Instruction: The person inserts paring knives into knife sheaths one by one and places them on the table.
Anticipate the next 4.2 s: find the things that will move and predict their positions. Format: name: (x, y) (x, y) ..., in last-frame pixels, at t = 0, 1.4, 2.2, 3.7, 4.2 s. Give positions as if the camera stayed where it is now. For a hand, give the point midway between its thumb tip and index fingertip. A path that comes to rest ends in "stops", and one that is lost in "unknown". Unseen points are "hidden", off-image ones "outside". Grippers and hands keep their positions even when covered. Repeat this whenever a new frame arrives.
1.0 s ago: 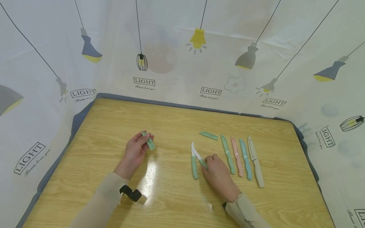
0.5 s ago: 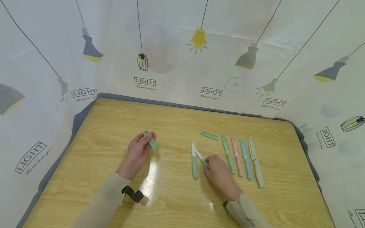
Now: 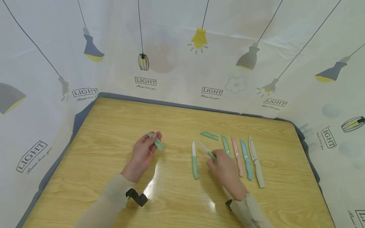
green-handled paring knife: (211, 155) (194, 159) stops
green knife sheath: (156, 141) (168, 142) (170, 143) (177, 145) (178, 145)
left hand: (157, 132) (168, 133) (170, 135) (177, 138) (178, 137)
right hand: (211, 156) (193, 159) (192, 159) stops

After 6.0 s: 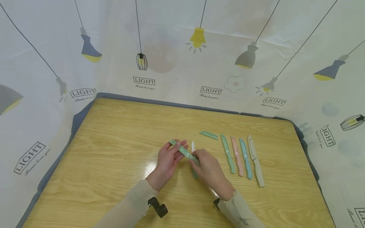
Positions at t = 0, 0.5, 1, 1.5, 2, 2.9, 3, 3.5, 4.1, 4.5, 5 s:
green-handled paring knife: (192, 158) (198, 158) (216, 159) (220, 158) (219, 155) stops
green knife sheath: (180, 148) (190, 148) (211, 149) (216, 149) (216, 143) stops
green knife sheath: (209, 135) (209, 135) (209, 135) (209, 135) (209, 135) (209, 135) (209, 135) (209, 135) (206, 132) (204, 131) (180, 135)
left hand: (180, 140) (181, 143) (173, 142) (167, 140) (163, 140) (156, 140) (156, 140) (151, 139) (149, 139) stops
right hand: (191, 157) (199, 160) (215, 160) (218, 162) (218, 157) (216, 150) (216, 147) (208, 131) (206, 129) (203, 129) (180, 133)

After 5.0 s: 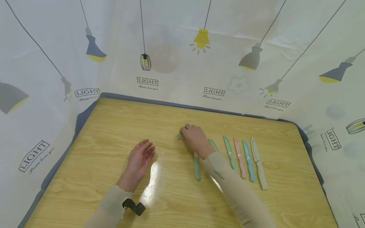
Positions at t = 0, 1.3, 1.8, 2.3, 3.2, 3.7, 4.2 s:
green knife sheath: (182, 136) (178, 143) (178, 143) (178, 143) (179, 143) (178, 144) (174, 138)
left hand: (151, 140) (158, 138) (161, 137) (173, 134) (181, 139) (179, 143) (175, 137)
right hand: (183, 133) (220, 155) (220, 156) (220, 152) (220, 148) (219, 149) (216, 150)

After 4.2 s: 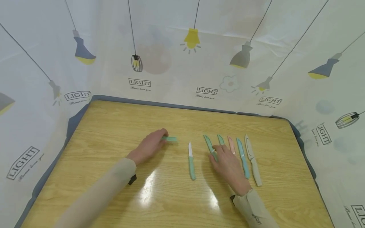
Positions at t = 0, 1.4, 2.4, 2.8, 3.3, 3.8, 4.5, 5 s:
green knife sheath: (168, 139) (159, 136) (158, 138) (157, 138) (157, 138) (159, 139) (165, 143) (167, 144)
left hand: (169, 138) (162, 134) (159, 134) (159, 134) (158, 134) (161, 135) (166, 139) (168, 141)
right hand: (210, 149) (193, 153) (192, 160) (192, 159) (193, 160) (197, 159) (192, 159) (192, 160)

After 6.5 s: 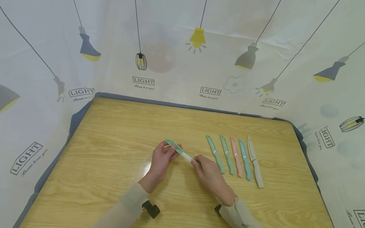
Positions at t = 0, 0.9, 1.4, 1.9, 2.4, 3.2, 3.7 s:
green-handled paring knife: (194, 161) (195, 159) (195, 158) (195, 156) (195, 158) (201, 157) (205, 156)
green knife sheath: (175, 147) (183, 148) (184, 149) (181, 146) (182, 147) (194, 145) (200, 146)
left hand: (176, 143) (183, 145) (184, 145) (182, 142) (183, 143) (180, 142) (175, 141)
right hand: (193, 160) (194, 158) (193, 156) (195, 155) (195, 157) (202, 159) (206, 160)

